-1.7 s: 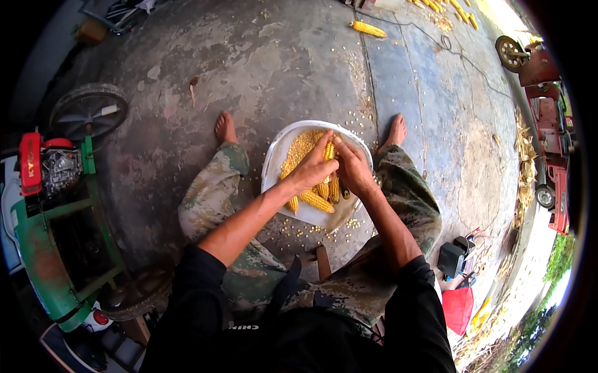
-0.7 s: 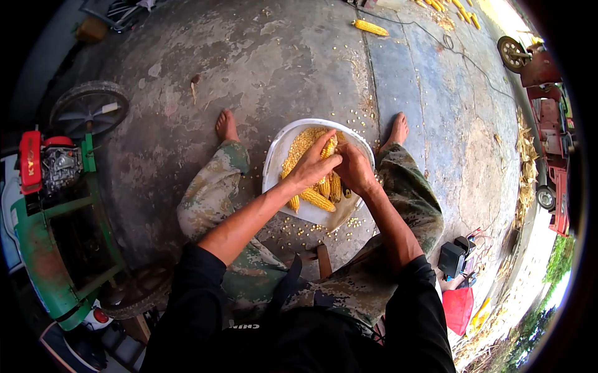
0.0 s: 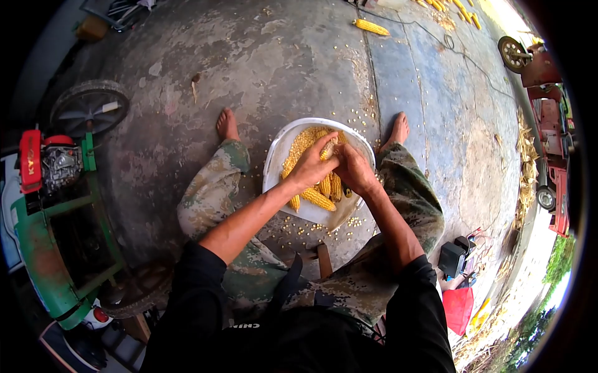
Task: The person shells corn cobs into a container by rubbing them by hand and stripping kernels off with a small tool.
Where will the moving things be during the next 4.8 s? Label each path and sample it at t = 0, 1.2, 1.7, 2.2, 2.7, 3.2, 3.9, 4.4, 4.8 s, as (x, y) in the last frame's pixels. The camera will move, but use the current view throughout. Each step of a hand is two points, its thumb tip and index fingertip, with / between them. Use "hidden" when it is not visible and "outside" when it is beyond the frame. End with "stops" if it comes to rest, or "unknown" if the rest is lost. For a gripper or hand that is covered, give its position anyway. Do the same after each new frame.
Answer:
partly shelled corn cob: (328, 151) (333, 162) (340, 161) (344, 159) (342, 162) (348, 160) (349, 160) (342, 164) (343, 162)
left hand: (338, 159)/(337, 133) (327, 143)/(330, 147) (335, 146)/(335, 148) (342, 152)/(342, 151) (342, 152)/(342, 154) (342, 153)/(345, 158) (344, 157)/(344, 157) (335, 150)/(339, 156) (346, 158)/(340, 156)
right hand: (337, 153)/(331, 153) (346, 138)/(334, 144) (353, 138)/(340, 140) (359, 136)/(346, 140) (352, 138)/(343, 143) (360, 137)/(349, 140) (363, 138)/(350, 141) (358, 141)/(345, 146) (358, 140)/(345, 147)

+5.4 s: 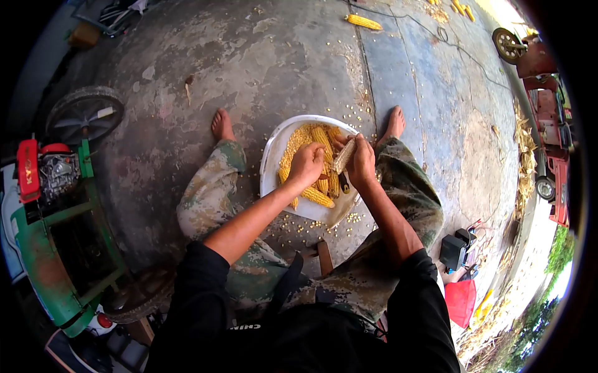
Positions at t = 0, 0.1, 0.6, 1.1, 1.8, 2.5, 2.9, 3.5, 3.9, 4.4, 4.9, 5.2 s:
partly shelled corn cob: (344, 157) (343, 156) (344, 147) (333, 136) (355, 131) hidden hidden hidden hidden hidden hidden hidden
full yellow corn cob: (335, 136) (335, 136) (335, 136) (335, 136) (335, 136) (335, 136) (335, 136) (335, 136) (335, 136) (335, 136) (339, 143) (342, 153)
left hand: (322, 149)/(323, 148) (321, 147)/(320, 140) (330, 142)/(339, 143) (310, 133)/(317, 143) (311, 130)/(312, 131) (335, 127)/(334, 118) (328, 111)/(328, 104) (315, 110)/(315, 104) (321, 113)/(321, 106) (321, 113)/(320, 106) (321, 115)/(321, 109) (326, 135)/(326, 124)
right hand: (360, 135)/(348, 137) (361, 135)/(347, 135) (365, 134)/(348, 135) (361, 127)/(347, 130) (374, 135)/(371, 130) unknown

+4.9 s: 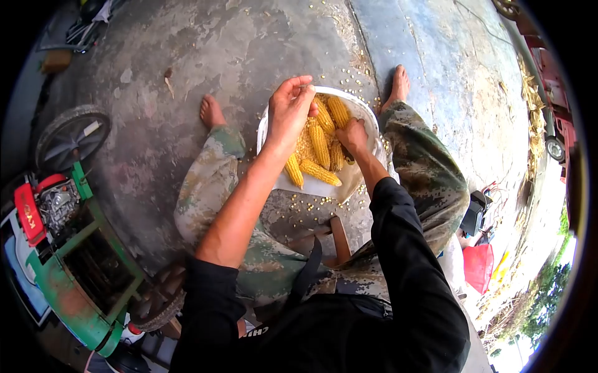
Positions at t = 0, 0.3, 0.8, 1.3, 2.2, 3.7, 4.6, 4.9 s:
full yellow corn cob: (339, 112) (344, 124) (338, 138) (329, 137) (328, 126) (318, 124) (307, 121) (302, 138)
left hand: (312, 88)/(311, 81) (323, 109)/(321, 96) (343, 143)/(337, 127) (334, 137)/(331, 140) (329, 142)/(319, 111) (321, 117)/(327, 126) (304, 105)/(318, 116) (298, 124)/(310, 133)
right hand: (340, 129)/(351, 125) (349, 124)/(355, 138) (358, 127)/(353, 137) (353, 132)/(355, 141) (357, 103)/(352, 116) (371, 107)/(367, 113) (339, 150)/(345, 156) (339, 159)/(336, 169)

